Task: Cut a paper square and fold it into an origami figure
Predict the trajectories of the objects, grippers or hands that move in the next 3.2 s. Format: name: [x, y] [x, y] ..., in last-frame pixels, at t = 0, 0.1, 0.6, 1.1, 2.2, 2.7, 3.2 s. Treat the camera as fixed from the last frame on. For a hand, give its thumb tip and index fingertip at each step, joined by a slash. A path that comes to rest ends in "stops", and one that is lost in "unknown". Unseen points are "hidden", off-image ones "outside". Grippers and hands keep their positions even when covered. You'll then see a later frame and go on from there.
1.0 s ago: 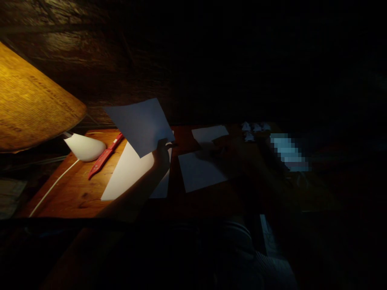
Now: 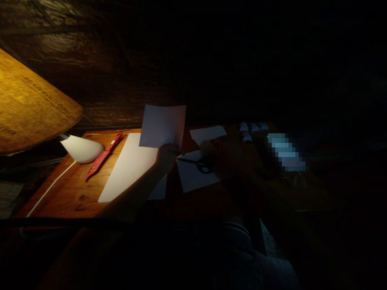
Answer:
white paper square: [163, 126] [165, 128] [162, 126] [164, 126] [173, 127] stops
left hand: [176, 146]/[173, 150] [177, 147]/[173, 149] [173, 131]/[178, 139] [184, 143]/[181, 144] stops
right hand: [208, 148]/[213, 147] [208, 149]/[212, 150] [210, 148]/[210, 146] [208, 150]/[207, 146] [214, 140]/[214, 142] unknown

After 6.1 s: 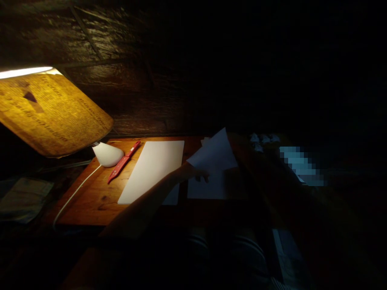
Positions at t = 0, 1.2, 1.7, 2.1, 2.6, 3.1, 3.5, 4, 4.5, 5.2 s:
black-handled scissors: [201, 176] [245, 139] [211, 152] [206, 153] [177, 143] [117, 180] [102, 185] [104, 191] stops
red utility knife: [120, 167] [120, 167] [120, 167] [120, 167] [120, 167] [120, 167] [120, 167] [120, 167] [143, 149] [169, 162]
thin red pencil: [135, 148] [135, 148] [135, 148] [135, 148] [135, 148] [135, 148] [135, 148] [135, 148] [153, 141] [194, 163]
left hand: [209, 176]/[206, 177] [199, 162]/[195, 161] [201, 157]/[198, 151] [198, 159]/[199, 155] [175, 149]/[174, 151] [118, 179]/[113, 184] [101, 183]/[96, 184] [126, 161]/[118, 166] [139, 149]/[140, 153] [173, 161]/[177, 162]
right hand: [219, 140]/[217, 140] [239, 136]/[244, 129] [212, 161]/[210, 148] [208, 163]/[205, 152] [211, 162]/[207, 155] [212, 162]/[207, 163] [212, 163]/[208, 165] [212, 162]/[209, 163] [215, 155]/[210, 152] [206, 167]/[204, 162]

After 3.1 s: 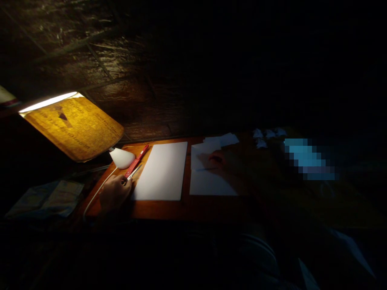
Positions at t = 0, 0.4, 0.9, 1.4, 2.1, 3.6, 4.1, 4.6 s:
black-handled scissors: [128, 179] [117, 183] stops
red utility knife: [134, 166] [134, 166] [134, 166] [145, 151] [166, 161] [129, 176] stops
thin red pencil: [144, 151] [144, 151] [144, 151] [158, 145] [194, 162] hidden hidden hidden
white paper square: [206, 158] [206, 158] [206, 158] [206, 158] [206, 158] [206, 158] [218, 148] [221, 138]
left hand: [130, 179]/[127, 183] [118, 182]/[114, 183] [137, 163]/[130, 168] [146, 152]/[148, 156] [174, 161]/[179, 162] [210, 171]/[210, 164] [206, 163]/[209, 164] [207, 165]/[208, 159]
right hand: [212, 161]/[208, 162] [212, 161]/[209, 163] [213, 160]/[210, 162] [214, 153]/[209, 151] [207, 165]/[204, 161] [232, 140]/[228, 138] [218, 150]/[223, 155] [237, 136]/[240, 132]

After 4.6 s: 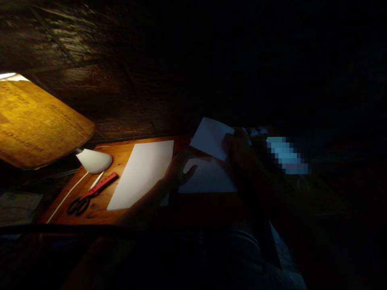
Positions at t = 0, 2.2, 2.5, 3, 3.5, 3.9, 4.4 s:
white paper square: [213, 138] [195, 146] [199, 152] [198, 151] [192, 144] stops
right hand: [225, 134]/[228, 130] [210, 141]/[213, 143] [213, 141]/[214, 143] [209, 145]/[212, 138] [205, 146]/[208, 141] [202, 148]/[205, 140] [202, 148]/[202, 139]

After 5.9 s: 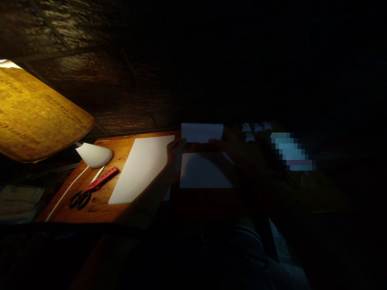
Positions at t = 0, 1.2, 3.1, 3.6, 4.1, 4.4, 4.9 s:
white paper square: [202, 133] [191, 140] [205, 156] [204, 155] [202, 151] [201, 150] [197, 146]
left hand: [188, 138]/[187, 141] [191, 138]/[189, 139] [202, 150]/[196, 158] [201, 149]/[194, 156] [198, 146]/[194, 155] [198, 144]/[195, 153] [193, 142]/[192, 150]
right hand: [209, 141]/[210, 132] [201, 147]/[201, 140] [211, 134]/[214, 143] [209, 135]/[217, 145] [205, 139]/[213, 148] [203, 142]/[212, 150] [202, 143]/[212, 151]

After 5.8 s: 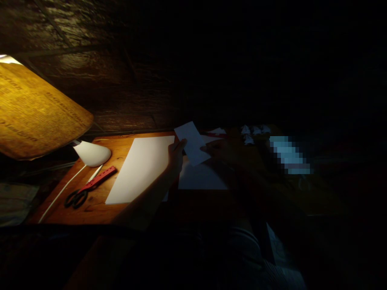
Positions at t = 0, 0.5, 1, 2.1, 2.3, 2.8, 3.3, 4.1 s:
white paper square: [192, 143] [189, 141] [188, 140] [202, 147] stops
left hand: [187, 139]/[186, 147] [184, 137]/[183, 148] [183, 137]/[182, 148] [199, 157]/[204, 146] [203, 162]/[208, 149] [201, 161]/[203, 154] [200, 161]/[201, 158] [195, 156]/[192, 152]
right hand: [199, 149]/[208, 156] [199, 150]/[207, 156] [200, 147]/[207, 154] [209, 149]/[206, 148] [210, 149]/[206, 147] [205, 155]/[203, 151] unknown

